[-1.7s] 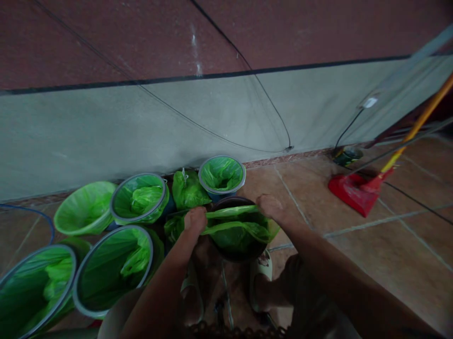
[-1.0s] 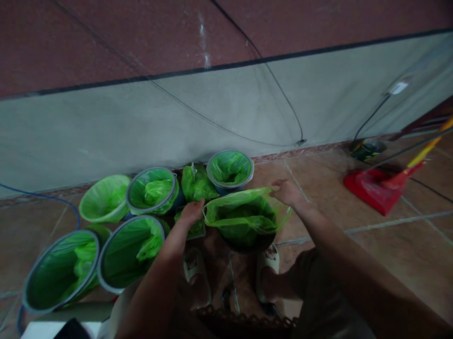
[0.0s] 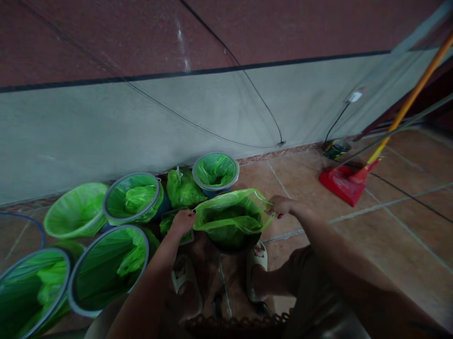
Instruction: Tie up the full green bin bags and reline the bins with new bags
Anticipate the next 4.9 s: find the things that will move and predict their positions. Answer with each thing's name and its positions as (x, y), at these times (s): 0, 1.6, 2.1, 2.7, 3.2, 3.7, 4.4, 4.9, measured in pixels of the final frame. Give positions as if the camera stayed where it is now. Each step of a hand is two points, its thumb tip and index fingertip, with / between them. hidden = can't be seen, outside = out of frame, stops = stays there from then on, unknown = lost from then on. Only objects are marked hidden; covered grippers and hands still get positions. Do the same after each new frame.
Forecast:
left hand: (195, 216)/(195, 225) (200, 212)/(198, 221) (202, 212)/(200, 221) (200, 211)/(199, 220) (207, 201)/(211, 203) (247, 206)/(245, 210) (241, 216)/(241, 210) (239, 212)/(238, 208)
right hand: (267, 216)/(270, 214) (262, 203)/(265, 200) (265, 206)/(269, 205) (278, 204)/(288, 204) (275, 199)/(278, 199) (241, 213)/(245, 213) (244, 216)/(240, 214) (238, 219)/(240, 220)

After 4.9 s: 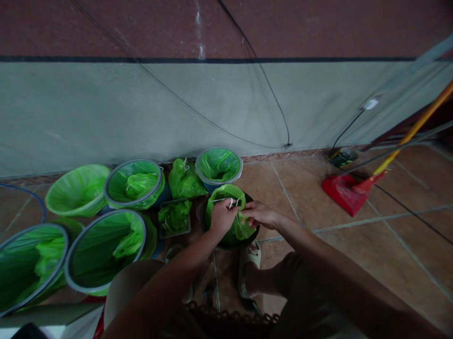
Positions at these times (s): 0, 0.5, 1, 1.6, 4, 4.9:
full green drawstring bin bag: (230, 214) (231, 214) (233, 214) (232, 214) (233, 225) (229, 220)
left hand: (238, 208)/(238, 204) (241, 207)/(240, 210) (242, 205)/(244, 207) (213, 174)/(216, 180) (231, 206)/(235, 207) (223, 194)/(222, 196)

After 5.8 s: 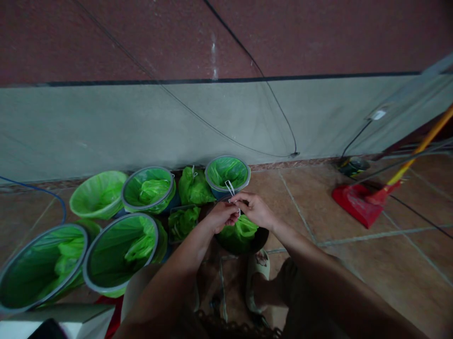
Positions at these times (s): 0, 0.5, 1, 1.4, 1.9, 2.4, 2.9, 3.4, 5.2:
full green drawstring bin bag: (239, 232) (242, 232) (236, 229) (234, 227) (234, 227) (237, 229) (239, 230) (240, 232) (217, 194)
left hand: (244, 207)/(239, 213) (246, 209)/(242, 212) (239, 201)/(235, 205) (235, 204)/(230, 201) (232, 199)/(228, 200) (233, 205)/(233, 202) (238, 204)/(237, 196) (240, 207)/(236, 201) (166, 179)/(162, 176)
right hand: (236, 203)/(229, 204) (237, 203)/(231, 201) (237, 203)/(237, 209) (238, 212)/(245, 215) (241, 210)/(245, 217) (249, 191)/(247, 194) (236, 207)/(236, 208) (236, 211)/(238, 210) (208, 157)/(209, 157)

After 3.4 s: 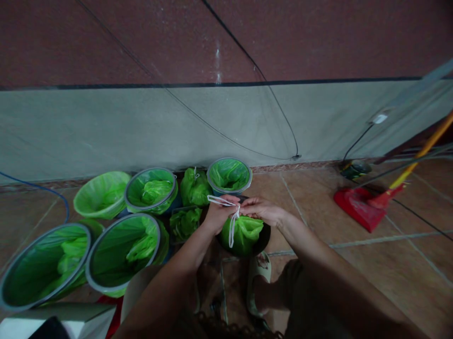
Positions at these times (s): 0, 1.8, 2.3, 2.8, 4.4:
full green drawstring bin bag: (242, 234) (221, 195) (183, 168) stops
empty green bin bag: (185, 223) hidden hidden hidden (200, 194)
left hand: (243, 208)/(239, 203) (170, 180)/(166, 176) (145, 178)/(147, 177) (129, 177)/(135, 178) unknown
right hand: (239, 212)/(240, 211) (211, 159)/(212, 159) unknown

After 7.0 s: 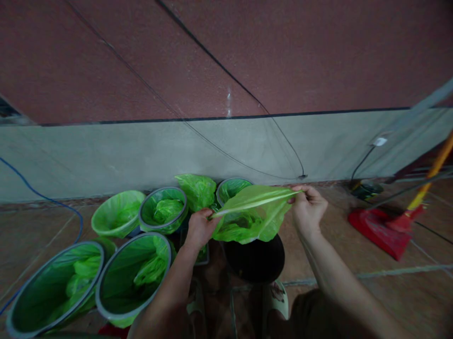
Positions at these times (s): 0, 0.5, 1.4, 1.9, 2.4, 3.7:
empty green bin bag: (251, 213) (256, 214) (241, 211) (241, 202) (250, 233) outside
left hand: (221, 217)/(216, 224) (214, 224)/(215, 217) (198, 205)/(197, 205) (166, 195)/(169, 184) (157, 253)/(158, 241) outside

